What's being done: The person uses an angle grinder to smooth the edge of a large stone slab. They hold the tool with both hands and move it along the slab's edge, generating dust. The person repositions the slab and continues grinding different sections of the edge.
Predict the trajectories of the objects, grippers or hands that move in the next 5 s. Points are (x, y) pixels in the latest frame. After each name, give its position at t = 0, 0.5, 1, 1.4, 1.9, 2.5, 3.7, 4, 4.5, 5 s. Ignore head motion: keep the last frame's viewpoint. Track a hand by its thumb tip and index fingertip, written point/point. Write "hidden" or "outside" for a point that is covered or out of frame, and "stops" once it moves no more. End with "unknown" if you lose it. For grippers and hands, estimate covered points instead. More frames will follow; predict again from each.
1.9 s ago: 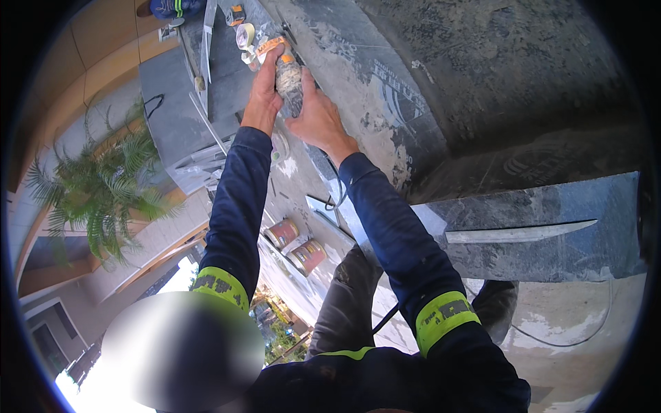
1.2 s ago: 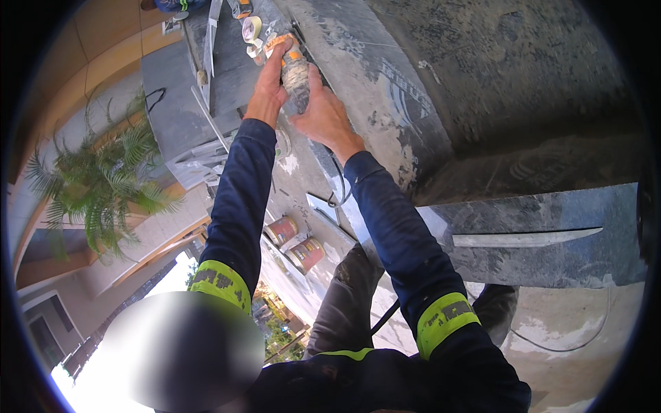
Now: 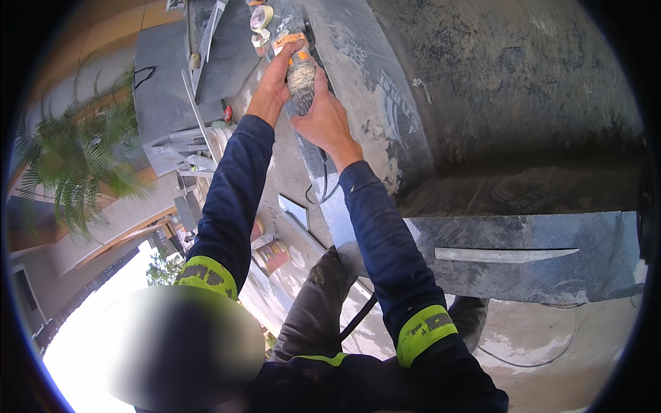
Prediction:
right hand: (297, 116)/(325, 69) (298, 120)/(326, 71) (297, 121)/(325, 72) (298, 122)/(326, 73) (300, 124)/(327, 76) (299, 123)/(327, 72) (301, 124)/(331, 79) stops

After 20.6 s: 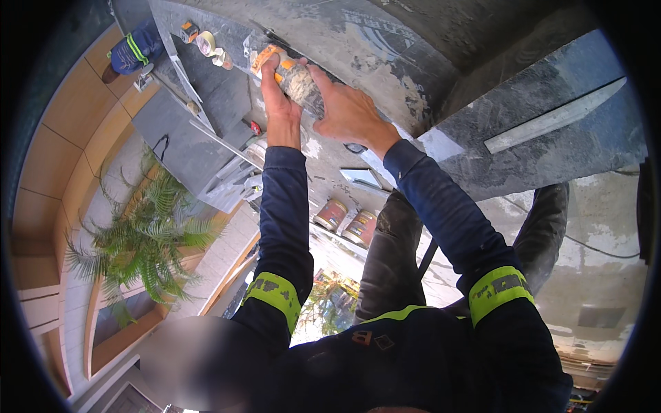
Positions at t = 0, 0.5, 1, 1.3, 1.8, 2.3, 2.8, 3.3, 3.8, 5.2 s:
orange and gray angle grinder: (293, 77) (296, 80) (296, 77) (298, 80) (299, 81) (300, 81) (305, 84) (301, 81) (307, 86) (299, 80)
right hand: (321, 126)/(317, 67) (329, 124)/(321, 71) (325, 124)/(318, 69) (327, 127)/(321, 70) (331, 130)/(324, 71) (330, 128)/(324, 71) (338, 130)/(328, 75) (333, 125)/(324, 73) (339, 133)/(329, 76) (331, 128)/(320, 67)

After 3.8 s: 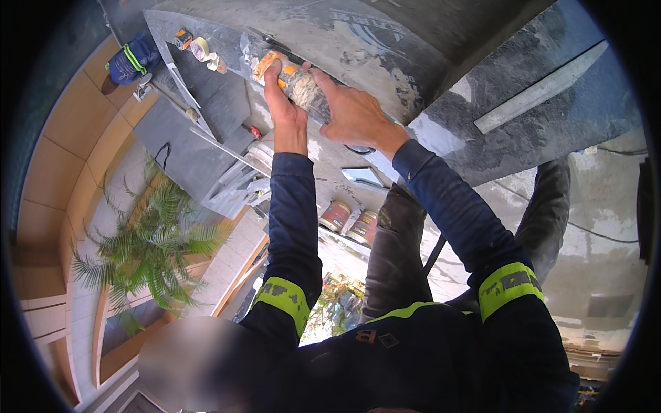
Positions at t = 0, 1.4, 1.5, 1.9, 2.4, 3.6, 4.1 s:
orange and gray angle grinder: (297, 83) (290, 78) (285, 75) (296, 83) (301, 85) (298, 82) (306, 88)
left hand: (273, 64)/(281, 59) (268, 59)/(279, 55) (264, 57)/(276, 53) (273, 62)/(285, 58) (279, 65)/(290, 60) (277, 63)/(289, 59) (282, 66)/(296, 62)
right hand: (331, 126)/(318, 72) (323, 122)/(309, 64) (318, 120)/(304, 61) (329, 126)/(319, 72) (336, 130)/(320, 70) (334, 127)/(315, 65) (340, 131)/(324, 74)

